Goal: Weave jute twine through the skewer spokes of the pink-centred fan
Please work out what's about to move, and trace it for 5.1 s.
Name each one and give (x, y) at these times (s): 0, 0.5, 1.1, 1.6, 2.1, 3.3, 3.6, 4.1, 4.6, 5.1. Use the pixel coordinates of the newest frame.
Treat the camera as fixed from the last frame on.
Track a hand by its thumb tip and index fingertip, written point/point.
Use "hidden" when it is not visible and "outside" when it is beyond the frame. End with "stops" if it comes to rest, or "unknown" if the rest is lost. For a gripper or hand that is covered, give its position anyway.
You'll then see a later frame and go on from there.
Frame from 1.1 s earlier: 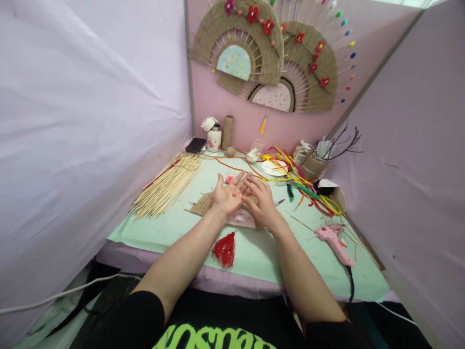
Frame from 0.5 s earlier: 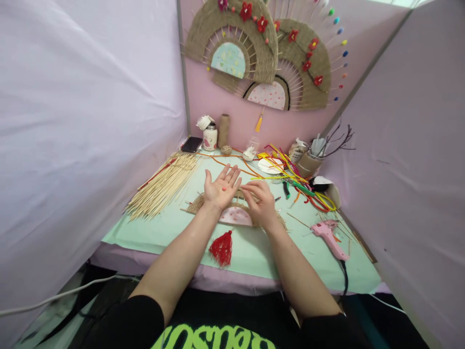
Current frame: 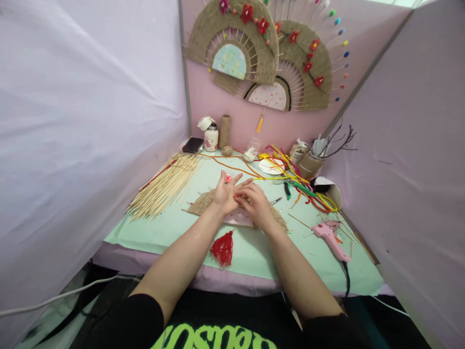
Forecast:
small pink clay ball: (235, 197) (244, 189) (247, 192) hidden hidden hidden hidden hidden hidden hidden
left hand: (225, 169)/(245, 173) (247, 188)/(243, 185) (248, 190)/(244, 185) (207, 165)/(206, 164) (206, 166)/(205, 168) (218, 181)/(216, 173) (228, 180)/(229, 181) (213, 171)/(233, 169) stops
right hand: (237, 197)/(234, 195) (247, 190)/(246, 187) (253, 190)/(252, 191) (232, 169)/(231, 172) (228, 175)/(228, 177) (234, 173)/(230, 170) (246, 185)/(241, 182) (230, 203)/(225, 186) (229, 202)/(226, 183) (227, 208)/(223, 188)

